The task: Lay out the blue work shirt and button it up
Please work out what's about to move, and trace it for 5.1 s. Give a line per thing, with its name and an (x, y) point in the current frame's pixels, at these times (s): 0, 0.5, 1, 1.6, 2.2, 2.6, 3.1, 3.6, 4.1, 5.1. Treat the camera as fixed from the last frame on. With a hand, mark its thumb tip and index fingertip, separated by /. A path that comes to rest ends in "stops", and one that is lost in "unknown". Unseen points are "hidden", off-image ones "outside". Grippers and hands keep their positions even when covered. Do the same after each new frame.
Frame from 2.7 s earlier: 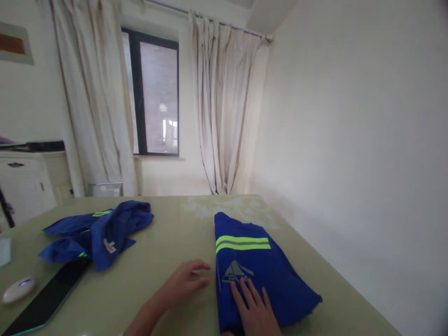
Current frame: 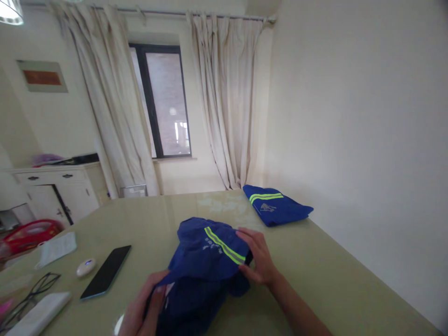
blue short-sleeved work shirt: (203, 273) (200, 298) (210, 238) (230, 257) (227, 257) (227, 258) (226, 257) (225, 255) (216, 256) (216, 251)
right hand: (237, 266)/(235, 235) (261, 279)/(250, 281) (292, 134)/(283, 120) (251, 261)/(253, 245) (245, 255)/(247, 242) (245, 255)/(246, 242) (244, 255)/(245, 242) (240, 255)/(242, 242) (230, 254)/(234, 241) (250, 243)/(244, 234)

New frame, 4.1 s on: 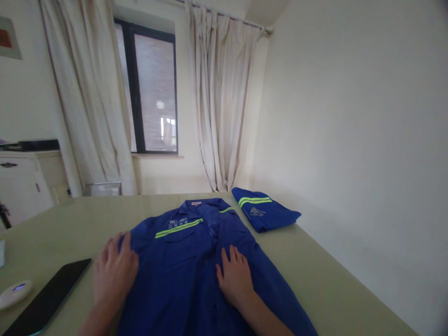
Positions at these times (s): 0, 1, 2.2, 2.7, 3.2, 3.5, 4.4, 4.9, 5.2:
blue short-sleeved work shirt: (204, 269) (199, 264) (181, 264) (176, 267) (185, 260) (197, 258) (195, 260) (191, 259) (191, 253)
left hand: (142, 250)/(136, 232) (180, 250)/(187, 236) (201, 240)/(202, 240) unknown
right hand: (218, 264)/(222, 248) (239, 250)/(233, 240) (205, 263)/(201, 262) (210, 231)/(203, 234) (234, 206)/(226, 201) (254, 215)/(250, 216) (224, 219)/(220, 214) (208, 229)/(210, 220) (209, 218)/(206, 215)

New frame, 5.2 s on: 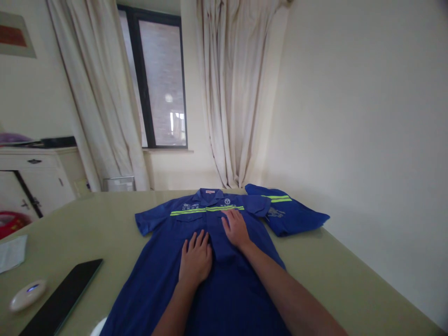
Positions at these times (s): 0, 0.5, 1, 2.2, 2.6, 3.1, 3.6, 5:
blue short-sleeved work shirt: (204, 257) (209, 248) stops
left hand: (208, 247)/(209, 235) (202, 240)/(208, 234) (195, 283)/(202, 292) (206, 311)/(213, 304) (205, 317)/(215, 304) (207, 271)/(209, 271) (206, 277)/(214, 276) (214, 292)/(213, 284)
right hand: (223, 220)/(220, 215) (217, 293)/(219, 260) (208, 312)/(211, 281) (230, 269)/(220, 262) (227, 275)/(221, 264) (227, 259)/(230, 261) (225, 260)/(226, 265) (220, 280)/(218, 282)

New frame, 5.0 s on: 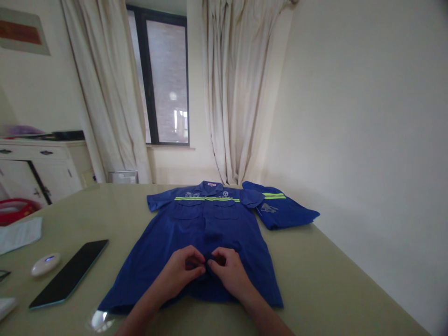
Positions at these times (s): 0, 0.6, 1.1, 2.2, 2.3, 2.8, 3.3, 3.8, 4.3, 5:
left hand: (204, 270)/(204, 264) (202, 260)/(205, 263) (205, 262)/(207, 264) (207, 253)/(204, 258) (206, 254)/(204, 257) (204, 266)/(208, 260) (212, 265)/(209, 276) (193, 262)/(208, 252) (202, 250)/(210, 249) (206, 256)/(208, 259)
right hand: (210, 261)/(208, 264) (209, 261)/(207, 262) (211, 262)/(206, 262) (211, 260)/(209, 261) (212, 260)/(209, 261) (212, 262)/(209, 263) (214, 255)/(211, 258) (200, 260)/(210, 253) (217, 252)/(215, 251) (214, 254)/(214, 255)

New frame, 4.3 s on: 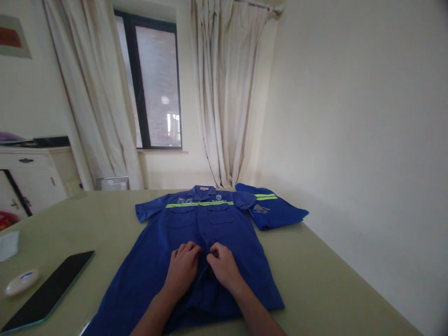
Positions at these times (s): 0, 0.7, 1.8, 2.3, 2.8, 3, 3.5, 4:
left hand: (195, 254)/(204, 253) (198, 261)/(201, 264) (199, 256)/(202, 259) (201, 253)/(199, 258) (200, 253)/(196, 253) (200, 251)/(195, 243) (199, 259)/(206, 258) (195, 265)/(202, 246)

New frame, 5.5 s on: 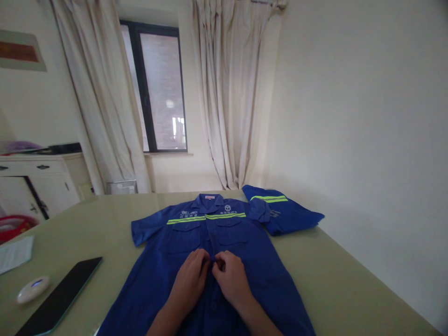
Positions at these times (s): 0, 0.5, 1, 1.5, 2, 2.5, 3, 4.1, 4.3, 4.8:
blue short-sleeved work shirt: (209, 263) (209, 263) (209, 263) (209, 265) (209, 273) (210, 275) (211, 269) (208, 278) stops
left hand: (206, 262)/(211, 266) (212, 256)/(215, 260) (212, 254)/(211, 255) (210, 267)/(215, 261) (212, 286)/(214, 264) (198, 272)/(205, 274) (199, 263)/(211, 262) (203, 269)/(210, 267) (205, 268)/(209, 270) (206, 266)/(214, 267)
right hand: (217, 265)/(212, 266) (217, 262)/(213, 264) (216, 259)/(211, 262) (218, 258)/(215, 263) (218, 266)/(219, 266) (214, 269)/(210, 263) (209, 272)/(211, 261) (212, 265)/(207, 258) (216, 266)/(209, 262) (217, 262)/(209, 256)

